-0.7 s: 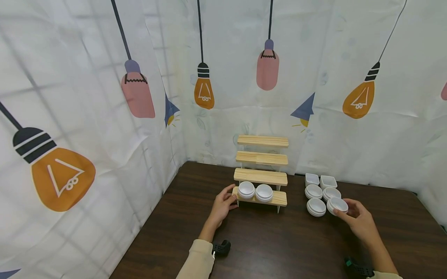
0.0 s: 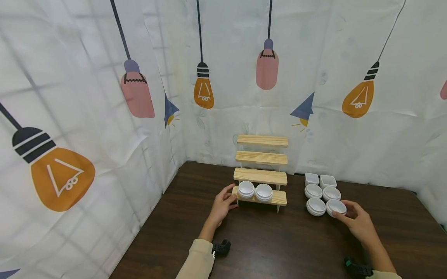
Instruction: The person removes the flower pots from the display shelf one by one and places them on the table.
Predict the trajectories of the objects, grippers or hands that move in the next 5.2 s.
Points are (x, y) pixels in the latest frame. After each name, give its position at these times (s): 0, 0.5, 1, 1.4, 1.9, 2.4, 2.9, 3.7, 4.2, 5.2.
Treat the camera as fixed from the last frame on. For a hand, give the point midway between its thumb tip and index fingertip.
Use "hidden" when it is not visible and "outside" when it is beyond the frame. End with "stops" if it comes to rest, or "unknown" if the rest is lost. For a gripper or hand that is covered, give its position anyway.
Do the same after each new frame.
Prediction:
right hand: (333, 209) (332, 210) (333, 210) (333, 210) (332, 210) (333, 209) (337, 204) (325, 198) (306, 199) (274, 193)

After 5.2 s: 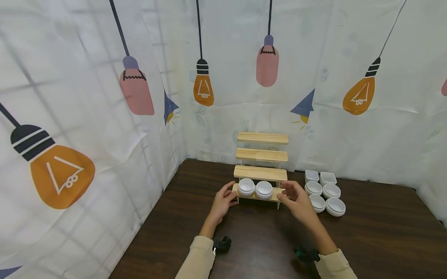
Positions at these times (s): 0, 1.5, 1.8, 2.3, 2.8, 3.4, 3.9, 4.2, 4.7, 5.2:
round white ceramic pot: (264, 190) (264, 190) (264, 190) (264, 190) (266, 190) (269, 187) (270, 186) (271, 185) (272, 185) (276, 188)
right hand: (274, 190) (260, 190) (259, 191) (258, 192) (261, 191) (264, 188) (266, 188) (266, 186) (267, 186) (272, 189)

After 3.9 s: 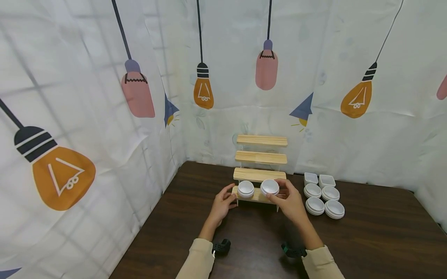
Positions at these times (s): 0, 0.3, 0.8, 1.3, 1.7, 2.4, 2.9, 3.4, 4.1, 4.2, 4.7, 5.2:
round white ceramic pot: (270, 188) (270, 188) (272, 187) (275, 190) (281, 193) (289, 198) (291, 201) (295, 204) (304, 209) (305, 210) (310, 212) (315, 214)
right hand: (265, 190) (265, 189) (267, 188) (271, 192) (277, 193) (284, 200) (286, 203) (291, 206) (300, 210) (302, 211) (306, 214) (311, 216)

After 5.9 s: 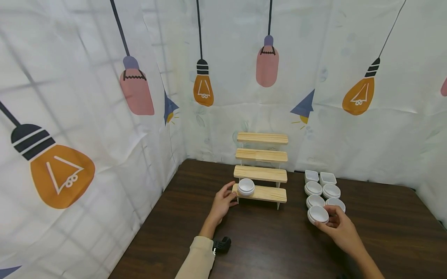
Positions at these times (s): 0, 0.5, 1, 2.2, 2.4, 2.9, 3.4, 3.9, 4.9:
right hand: (314, 217) (315, 219) (313, 221) (316, 222) (317, 220) (313, 210) (286, 201) (264, 197) (243, 189)

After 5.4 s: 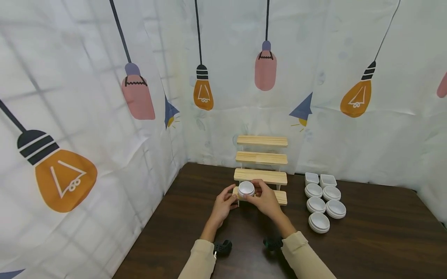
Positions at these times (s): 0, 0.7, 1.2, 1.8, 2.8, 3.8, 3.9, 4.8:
round white ceramic pot: (246, 189) (246, 190) (247, 190) (248, 190) (259, 197) (271, 198) (272, 199) (278, 200)
right hand: (240, 190) (240, 191) (241, 191) (242, 192) (253, 198) (265, 200) (266, 200) (273, 202)

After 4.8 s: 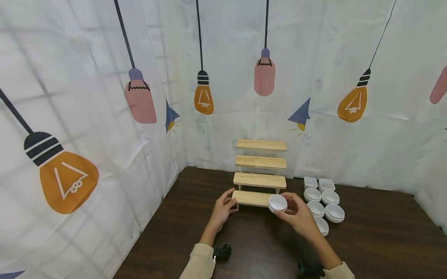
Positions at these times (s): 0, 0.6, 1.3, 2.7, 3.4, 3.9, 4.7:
round white ceramic pot: (277, 204) (286, 205) (295, 207) (322, 210) (328, 213) (334, 214) (338, 216)
right hand: (272, 205) (280, 206) (290, 208) (318, 212) (326, 215) (331, 215) (336, 217)

